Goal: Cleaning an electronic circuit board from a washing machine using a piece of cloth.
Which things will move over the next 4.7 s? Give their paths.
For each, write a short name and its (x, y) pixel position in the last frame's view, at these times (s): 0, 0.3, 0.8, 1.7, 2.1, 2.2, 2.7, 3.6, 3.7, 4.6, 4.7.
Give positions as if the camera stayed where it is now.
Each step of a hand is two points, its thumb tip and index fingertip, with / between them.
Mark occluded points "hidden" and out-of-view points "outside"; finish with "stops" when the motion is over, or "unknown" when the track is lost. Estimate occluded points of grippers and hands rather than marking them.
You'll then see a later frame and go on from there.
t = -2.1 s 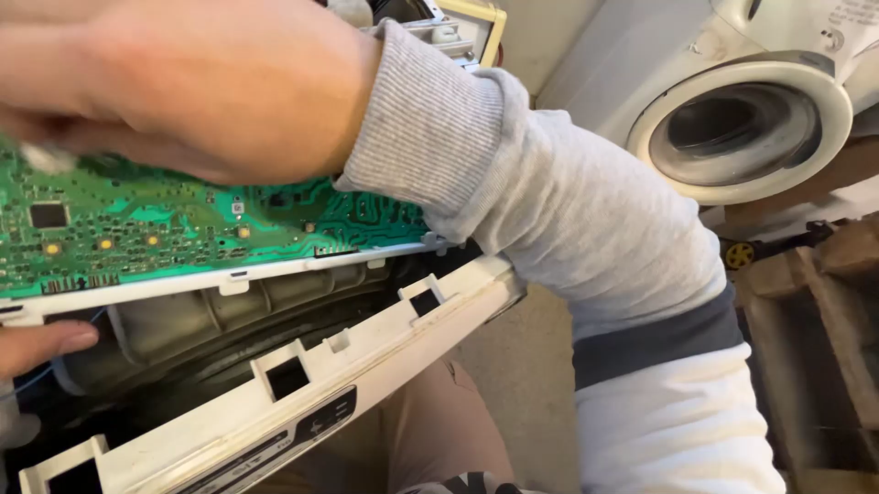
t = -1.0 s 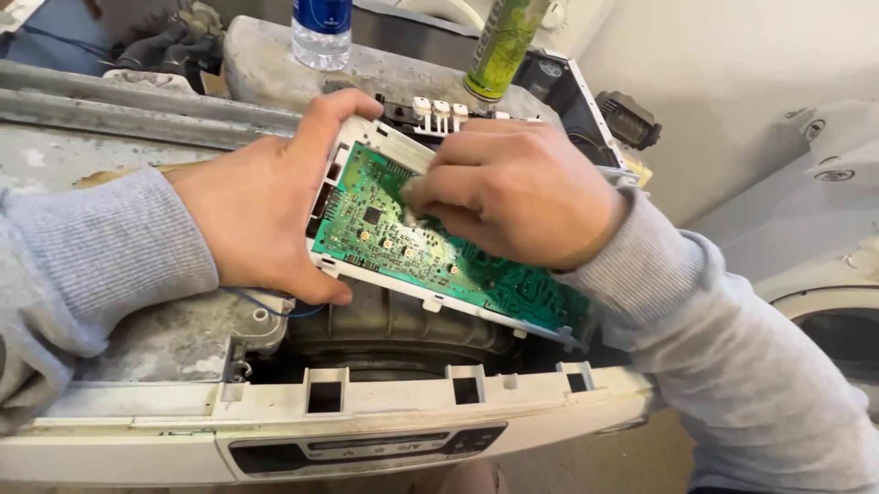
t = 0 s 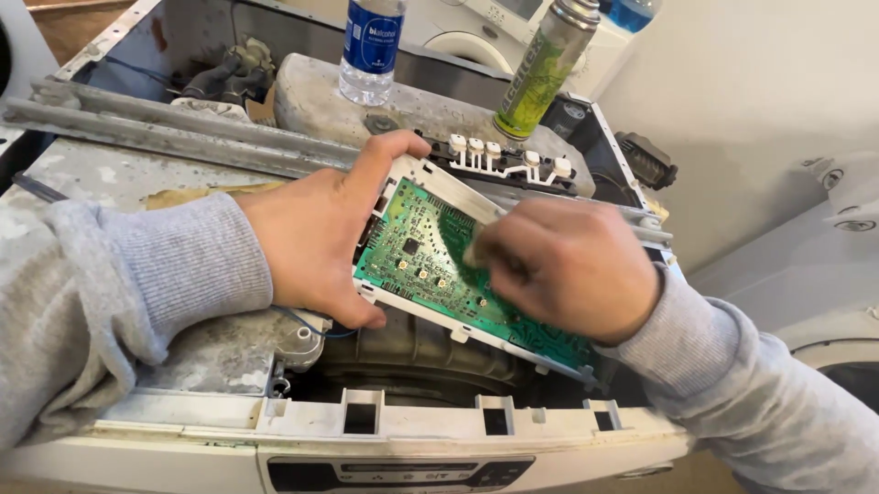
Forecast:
green circuit board in white plastic frame: (464, 274) (470, 275) (467, 274) (444, 268) (453, 276) (435, 252) (424, 258) (457, 278) (460, 278) (468, 275) (472, 273)
small dirty white cloth: (474, 254) (483, 223) (480, 247) (458, 267) (464, 250) (445, 263) (432, 260) (477, 271) (480, 261) (515, 232) (559, 214)
right hand: (494, 273)/(488, 257) (501, 247)/(494, 233) (500, 265)/(502, 253) (482, 295)/(467, 274) (491, 261)/(477, 243) (477, 272)/(458, 253) (468, 292)/(439, 263) (491, 290)/(474, 264) (493, 279)/(480, 256) (516, 256)/(513, 241) (543, 228)/(548, 204)

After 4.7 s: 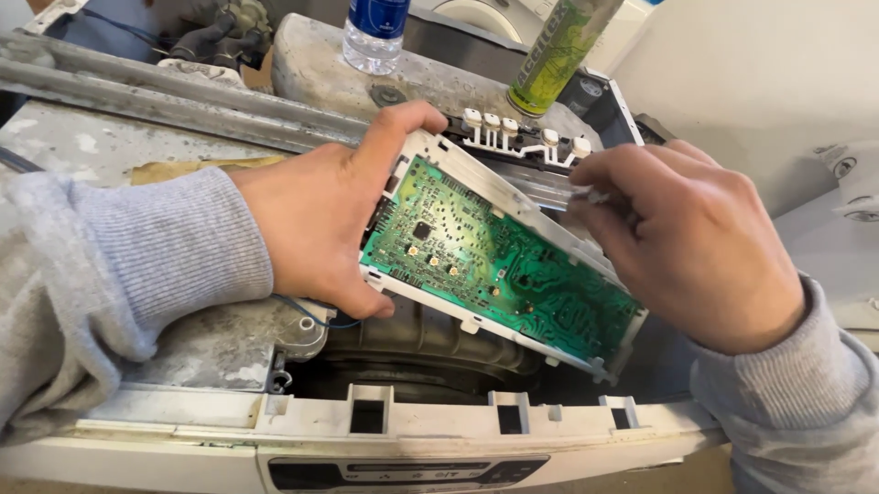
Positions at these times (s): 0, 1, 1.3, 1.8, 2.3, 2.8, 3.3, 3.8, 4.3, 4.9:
small dirty white cloth: (591, 196) (524, 260) (544, 251) (532, 267) (589, 245) (528, 279) (508, 287) (583, 190) (550, 245) (517, 299)
left hand: (395, 309)/(445, 116) (399, 303)/(441, 113) (397, 307)/(440, 117) (397, 307)/(436, 118) (400, 306)/(433, 120) (406, 310)/(428, 117) stops
right hand: (572, 212)/(579, 185) (547, 271)/(521, 248) (568, 281)/(562, 269) (562, 281)/(536, 259) (595, 244)/(597, 233) (542, 282)/(523, 269) (552, 291)/(523, 281) (594, 188)/(605, 191) (554, 292)/(564, 286) (520, 310)/(537, 296)

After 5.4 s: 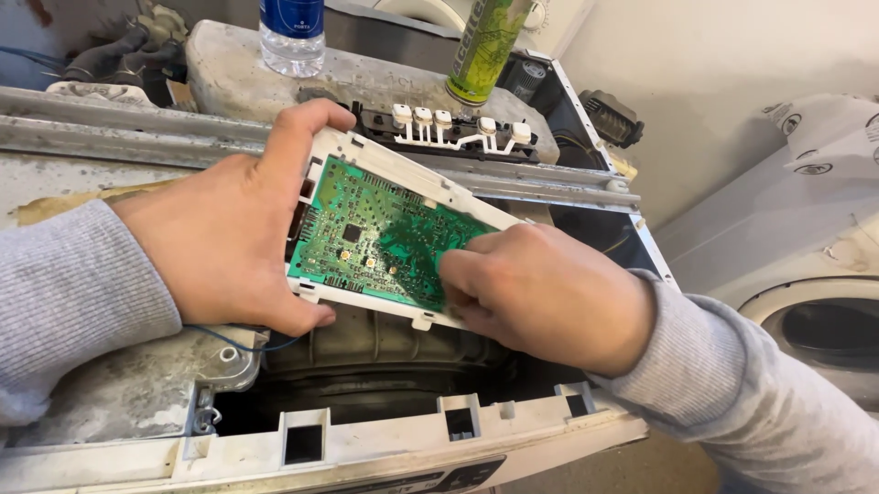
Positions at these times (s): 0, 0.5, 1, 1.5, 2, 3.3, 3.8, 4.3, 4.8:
green circuit board in white plastic frame: (427, 251) (433, 251) (432, 256) (418, 254) (388, 226) (329, 214) (331, 216) (343, 285) (323, 187)
small dirty white cloth: (465, 309) (470, 320) (445, 320) (422, 317) (369, 279) (295, 296) (304, 296) (289, 269) (318, 209)
left hand: (340, 315)/(342, 117) (337, 314)/(345, 117) (344, 316)/(349, 119) (335, 314)/(352, 117) (333, 314)/(347, 112) (314, 322)/(333, 102) (314, 323)/(333, 111) (310, 324)/(330, 111) (310, 330)/(328, 110)
right hand: (463, 317)/(476, 303) (472, 314)/(484, 306) (464, 321)/(475, 316) (444, 334)/(444, 318) (412, 285)/(405, 260) (334, 321)/(306, 292) (341, 308)/(317, 289) (313, 263)/(300, 240) (295, 280)/(287, 259)

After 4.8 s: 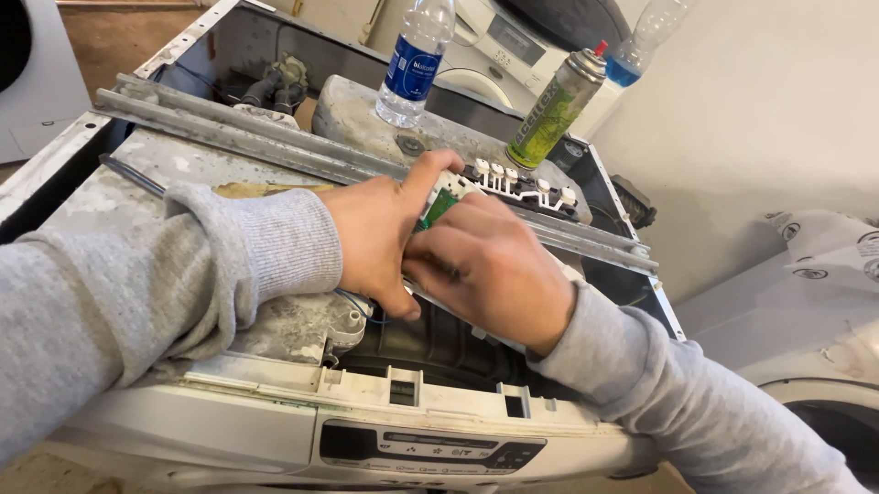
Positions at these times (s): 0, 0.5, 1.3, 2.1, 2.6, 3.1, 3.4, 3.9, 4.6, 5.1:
green circuit board in white plastic frame: (439, 207) (496, 283) (484, 289) (503, 279) stops
small dirty white cloth: (445, 221) (472, 182) (440, 200) (501, 253) (582, 210) (582, 179) (513, 156) (584, 270) (560, 289) (552, 289)
left hand: (412, 311)/(451, 155) (413, 313)/(444, 153) (412, 311)/(447, 152) (427, 309)/(456, 157) stops
right hand: (418, 268)/(420, 251) (483, 178)/(488, 170) (444, 218)/(448, 208) (525, 262)/(525, 250) (609, 222)/(611, 211) (631, 158)/(613, 135) (552, 117)/(544, 106) (596, 261)/(586, 248) (574, 302)/(574, 286) (566, 298)/(571, 284)

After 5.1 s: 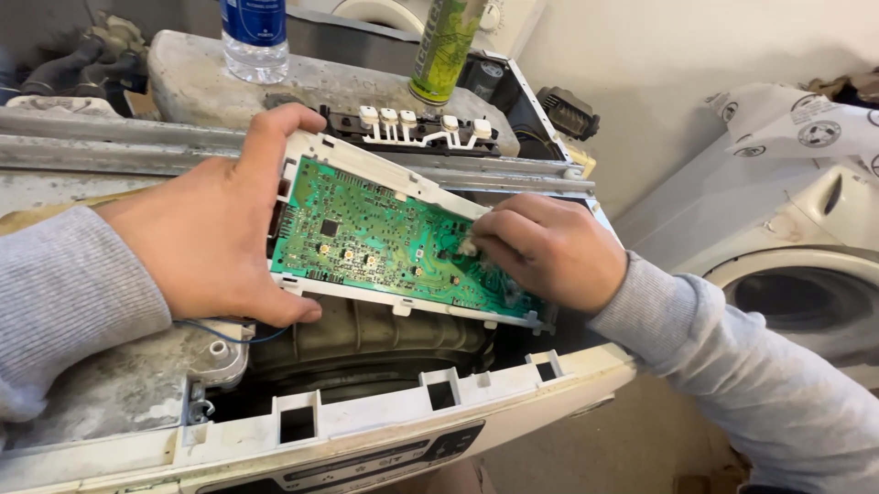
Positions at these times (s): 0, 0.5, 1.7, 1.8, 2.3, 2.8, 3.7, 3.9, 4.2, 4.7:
small dirty white cloth: (470, 246) (470, 248) (414, 225) (454, 244) (539, 265) (537, 288) (479, 283) (489, 317) (492, 310) (496, 320)
right hand: (488, 252)/(489, 236) (488, 254)/(485, 239) (423, 233)/(421, 214) (474, 230)/(478, 219) (550, 273)/(543, 255) (553, 294)/(547, 285) (504, 307)/(487, 292) (509, 322)/(496, 309) (507, 316)/(496, 306) (513, 330)/(513, 316)

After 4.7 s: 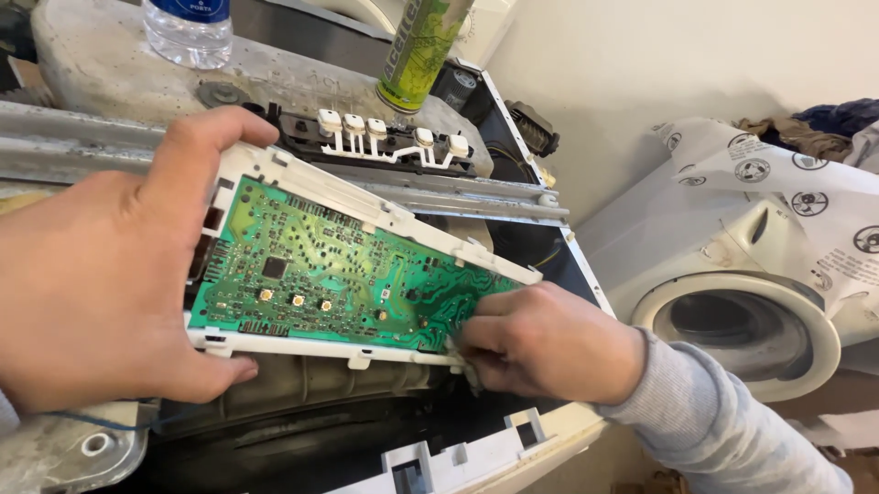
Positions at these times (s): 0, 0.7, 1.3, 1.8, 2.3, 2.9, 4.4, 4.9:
small dirty white cloth: (463, 360) (438, 327) (392, 320) (415, 356) (583, 241) (544, 244) (583, 212) (516, 276)
right hand: (481, 372)/(482, 356) (460, 336)/(450, 318) (428, 344)/(401, 322) (443, 354)/(419, 329) (600, 242)/(612, 233) (576, 245)/(581, 232) (596, 213)/(583, 189) (536, 300)/(527, 283)

